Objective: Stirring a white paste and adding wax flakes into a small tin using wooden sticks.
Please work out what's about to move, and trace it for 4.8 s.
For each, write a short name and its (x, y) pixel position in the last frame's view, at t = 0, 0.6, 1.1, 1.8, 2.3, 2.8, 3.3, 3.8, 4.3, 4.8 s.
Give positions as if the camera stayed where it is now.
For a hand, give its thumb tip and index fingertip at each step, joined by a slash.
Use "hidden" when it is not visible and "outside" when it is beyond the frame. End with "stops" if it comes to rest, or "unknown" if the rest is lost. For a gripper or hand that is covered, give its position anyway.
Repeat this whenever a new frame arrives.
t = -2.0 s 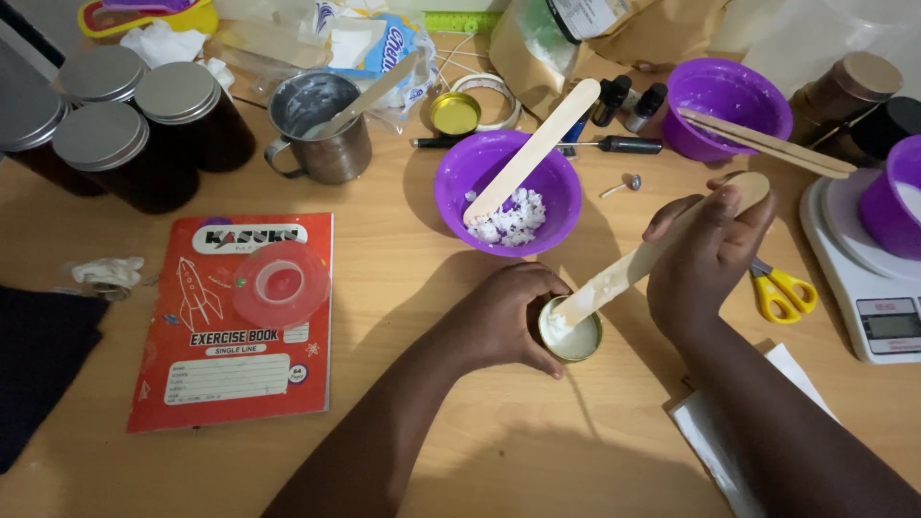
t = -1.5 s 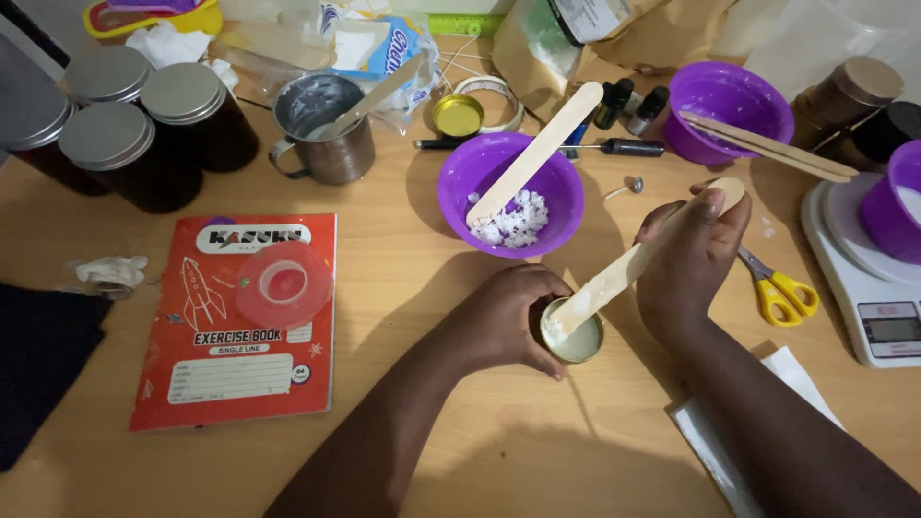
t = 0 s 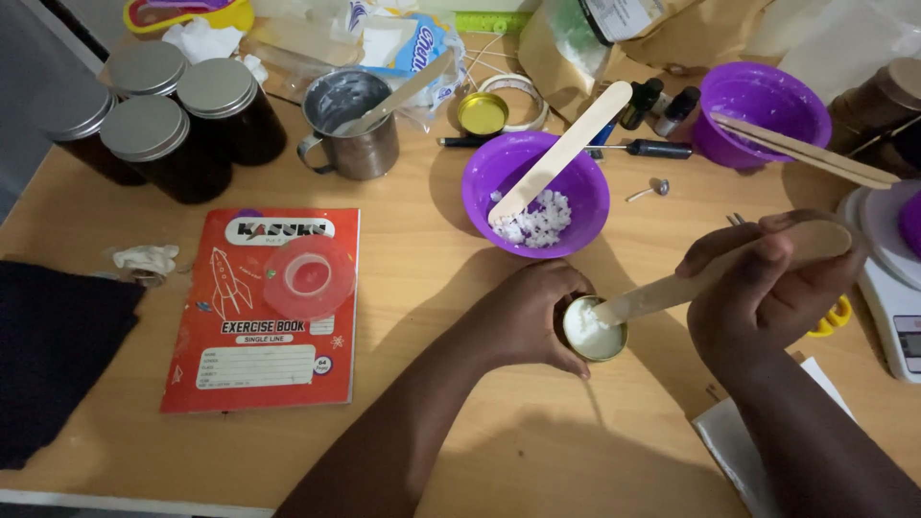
wide wooden stick coated with white paste: (719, 276) (713, 257) (693, 252) (658, 265) (727, 246) (728, 277) (714, 262) (699, 252) (674, 254) (651, 261)
left hand: (585, 384)/(586, 310) (585, 385)/(590, 308) (585, 384)/(595, 308) (583, 383)/(593, 309) (576, 358)/(591, 295) (584, 369)/(584, 297) stops
right hand: (777, 243)/(789, 236) (780, 204)/(789, 201) (762, 190)/(772, 185) (718, 192)/(704, 199) (830, 204)/(801, 182) (814, 256)/(819, 238) (787, 223)/(783, 225) (769, 202)/(765, 205) (747, 193)/(727, 197) (710, 200)/(688, 205)

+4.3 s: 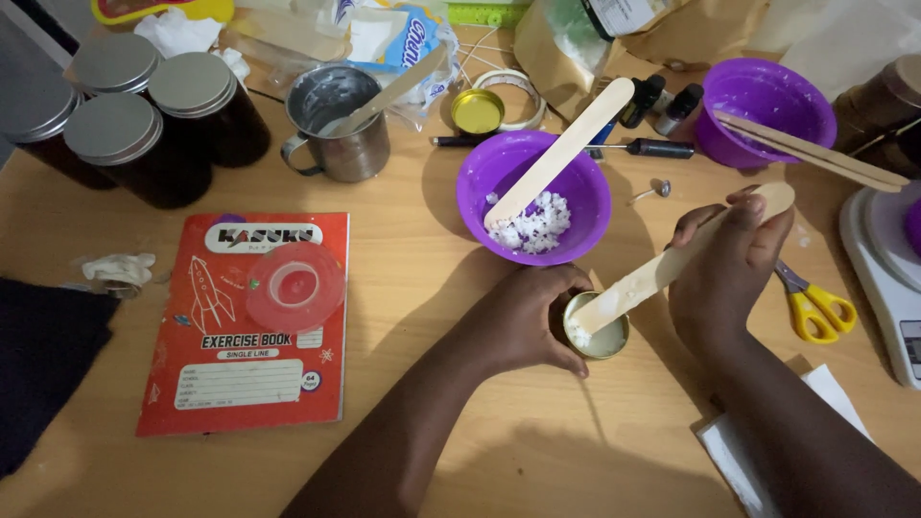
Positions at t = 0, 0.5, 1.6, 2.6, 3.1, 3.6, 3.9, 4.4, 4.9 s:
wide wooden stick coated with white paste: (679, 259) (656, 267) (717, 258) (675, 263) (735, 263) (747, 275) (738, 254) (707, 244) (684, 247)
right hand: (757, 196)/(735, 200) (718, 204)/(695, 208) (776, 206)/(761, 194) (725, 196)/(714, 198) (846, 213)/(822, 201) (848, 267)/(894, 289) (827, 224)/(879, 233) (791, 201)/(832, 204) (763, 191)/(729, 190)

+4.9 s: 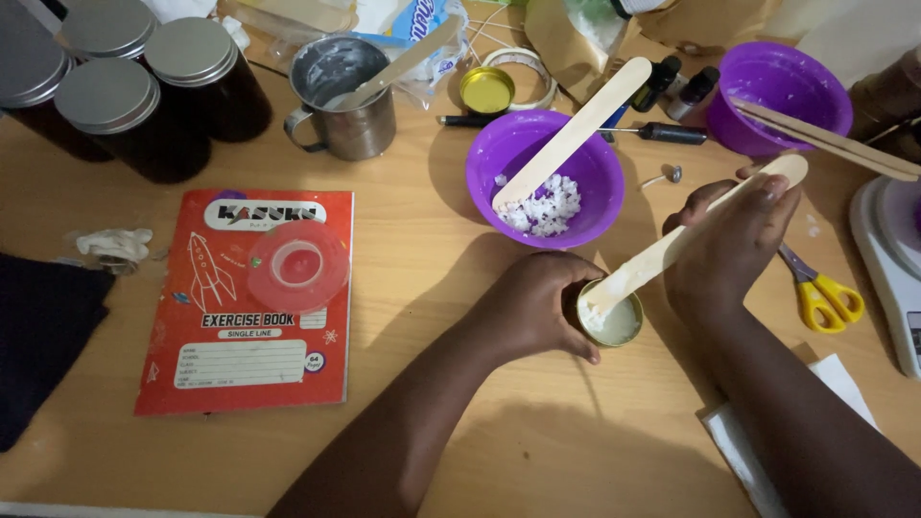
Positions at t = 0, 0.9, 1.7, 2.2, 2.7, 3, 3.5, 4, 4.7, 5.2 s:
wide wooden stick coated with white paste: (695, 235) (750, 270) (684, 242) (687, 244) (719, 191) (670, 231) (651, 233) (667, 236) (668, 205) (651, 225)
wide wooden stick: (573, 134) (573, 134) (573, 134) (573, 134) (573, 134) (573, 134) (573, 134) (600, 135) (582, 97) (659, 42)
left hand: (598, 371)/(610, 301) (598, 366)/(610, 300) (601, 368)/(613, 301) (600, 377)/(593, 281) (606, 298)/(552, 287) (537, 205)/(505, 240) (531, 153)/(519, 128) (595, 137)/(594, 98) (590, 95)/(583, 94) outside/(677, 6)
right hand: (780, 178)/(744, 177) (828, 244)/(842, 220) (746, 179)/(720, 182) (742, 201)/(726, 197) (808, 181)/(810, 179) (710, 237)/(726, 225) (706, 242)/(690, 218) (717, 245)/(697, 227) (721, 226)/(698, 209) (698, 230)/(666, 214)

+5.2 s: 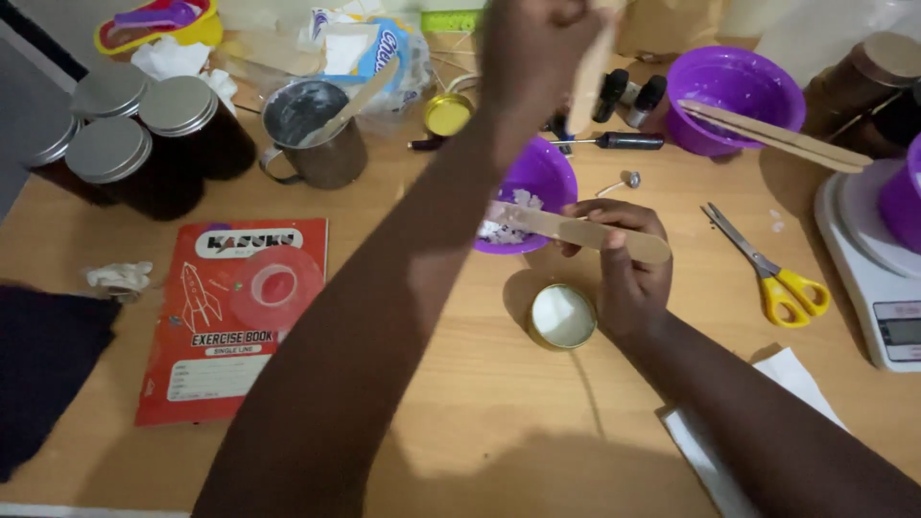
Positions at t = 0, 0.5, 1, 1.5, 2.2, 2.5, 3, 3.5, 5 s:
wide wooden stick coated with white paste: (578, 232) (506, 216) (531, 213) (563, 222) (556, 222) (555, 220) (545, 225) (503, 211) (542, 218)
wide wooden stick: (593, 60) (668, 95) (728, 123) (762, 144) (762, 144) (762, 144) (744, 127) (802, 28) hidden
left hand: (606, 13)/(590, 31) (763, 79)/(769, 86) (820, 140)/(896, 109) (533, 52)/(506, 12) (321, 84)/(300, 100) (359, 128)/(367, 96) (782, 165)/(805, 170) (761, 35)/(757, 61) (846, 94)/(888, 80)
right hand: (617, 235)/(595, 220) (605, 249)/(602, 233) (580, 227)/(592, 206) (578, 219)/(582, 203) (580, 218)/(581, 202) (578, 220)/(578, 204) (546, 229)/(558, 202) (559, 247)/(568, 216) (555, 245)/(557, 215)

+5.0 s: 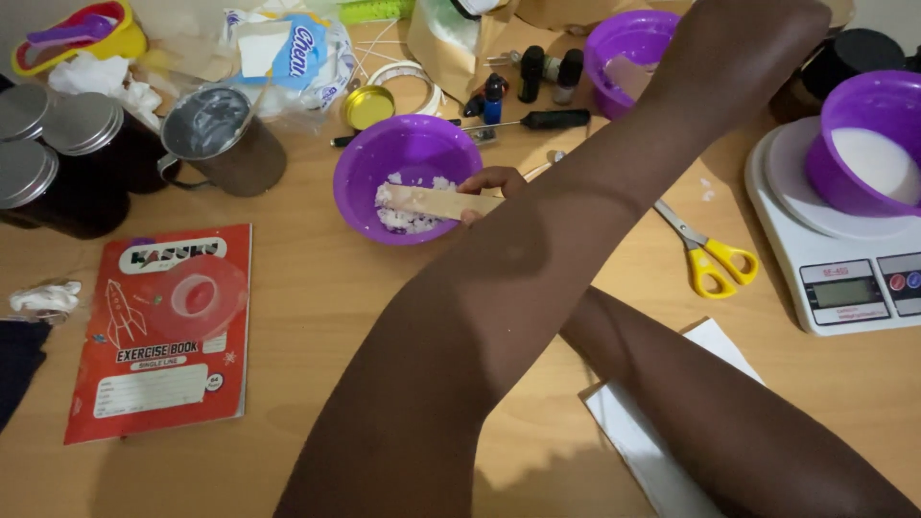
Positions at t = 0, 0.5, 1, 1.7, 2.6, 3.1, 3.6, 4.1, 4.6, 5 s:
wide wooden stick coated with white paste: (458, 206) (461, 203) (508, 214) (462, 204) (485, 180) (475, 181) (486, 167) (514, 162) (516, 159) (500, 154)
wide wooden stick: hidden hidden (659, 62) (319, 167) (385, 197) (345, 185) (365, 180) (339, 177) (352, 181) (355, 194)
wide wooden stick: hidden (634, 89) (653, 105) stops
wide wooden stick: hidden (649, 79) (683, 103) stops
left hand: (760, 50)/(789, 33) (762, 28)/(764, 54) (526, 10)/(509, 21) (263, 197)/(257, 205) (352, 263)/(338, 231) (341, 239)/(349, 218) (335, 246)/(351, 219) (316, 242)/(334, 231) (325, 243)/(334, 214) (329, 245)/(340, 218)
right hand: (473, 231)/(473, 201) (465, 217)/(463, 187) (471, 218)/(465, 184) (486, 204)/(484, 190) (524, 178)/(516, 174) (512, 189)/(504, 171) (533, 174)/(512, 153) (563, 166)/(540, 148) (564, 163)/(542, 146) (555, 157)/(537, 145)

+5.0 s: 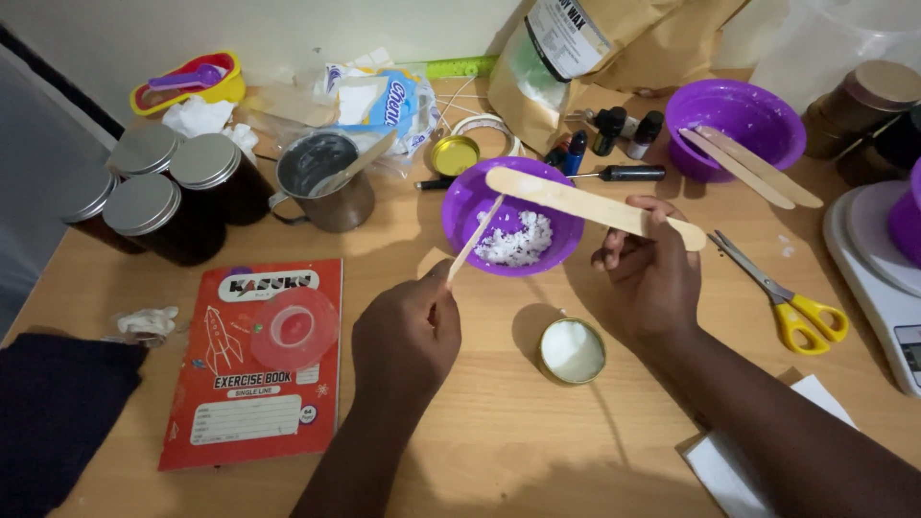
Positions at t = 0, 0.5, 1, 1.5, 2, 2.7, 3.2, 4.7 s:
wide wooden stick coated with white paste: (596, 209) (605, 215) (618, 217) (615, 219) (620, 230) (650, 266) (648, 273) (656, 284)
wide wooden stick: (473, 243) (461, 228) (456, 259) (450, 247) (445, 234) stops
left hand: (439, 290)/(448, 264) (441, 286)/(442, 256) (438, 282)/(408, 233) (417, 273)/(368, 260) (436, 277)/(441, 286) (572, 414)/(542, 320) outside/(750, 463) (567, 386)/(551, 314)
right hand: (655, 214)/(634, 202) (662, 219)/(642, 207) (686, 214)/(654, 209) (684, 211)/(651, 211) (702, 197)/(656, 205) (713, 158)/(659, 198) (719, 144)/(679, 184) (758, 177)/(730, 263)

